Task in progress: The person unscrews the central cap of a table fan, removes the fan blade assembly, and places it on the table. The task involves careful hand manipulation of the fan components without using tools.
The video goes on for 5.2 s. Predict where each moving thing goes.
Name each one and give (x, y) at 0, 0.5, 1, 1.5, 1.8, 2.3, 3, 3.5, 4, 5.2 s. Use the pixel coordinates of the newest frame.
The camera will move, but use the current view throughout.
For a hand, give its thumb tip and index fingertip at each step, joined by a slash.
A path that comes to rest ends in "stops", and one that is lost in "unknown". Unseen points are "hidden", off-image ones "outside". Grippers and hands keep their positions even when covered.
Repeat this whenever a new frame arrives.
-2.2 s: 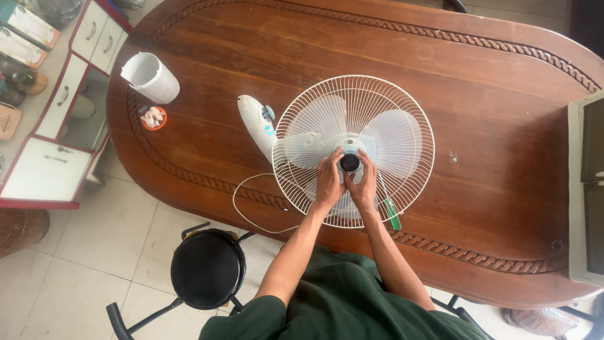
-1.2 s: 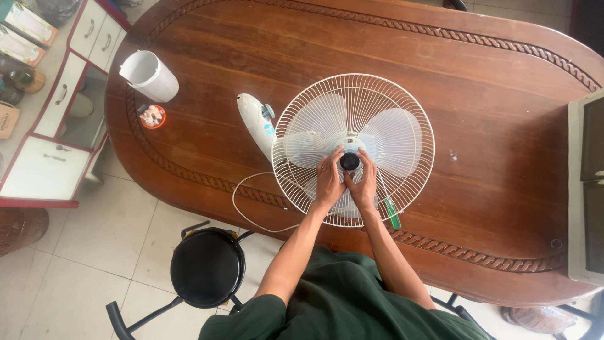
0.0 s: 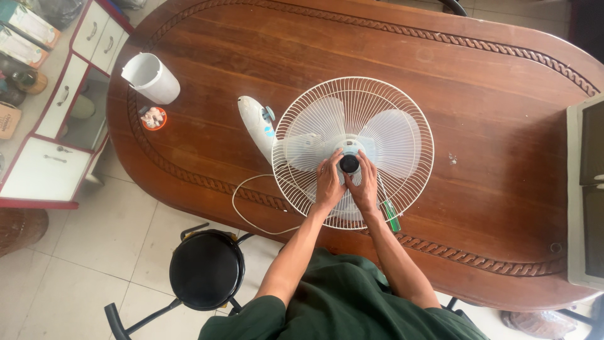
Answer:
right hand: (344, 175)/(358, 155) (340, 174)/(359, 156) (342, 173)/(357, 155) (345, 174)/(357, 155) (346, 176)/(357, 154) (348, 175)/(358, 157) (352, 174)/(360, 161) (355, 174)/(358, 158) stops

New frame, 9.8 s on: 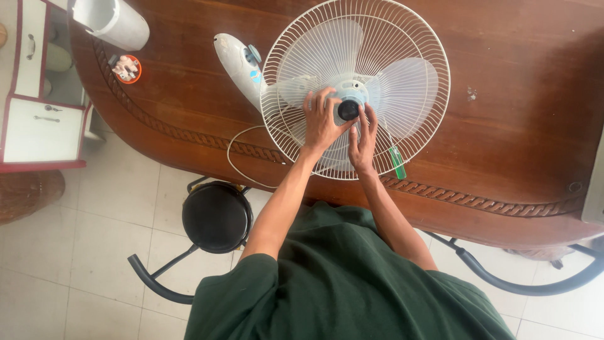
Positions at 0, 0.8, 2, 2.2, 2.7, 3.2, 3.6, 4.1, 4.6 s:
left hand: (360, 121)/(339, 100) (351, 124)/(351, 104) (355, 122)/(341, 104) (355, 127)/(346, 101) (355, 122)/(345, 104) (361, 117)/(338, 107) (357, 123)/(345, 95) (347, 122)/(328, 86) (329, 110)/(346, 100)

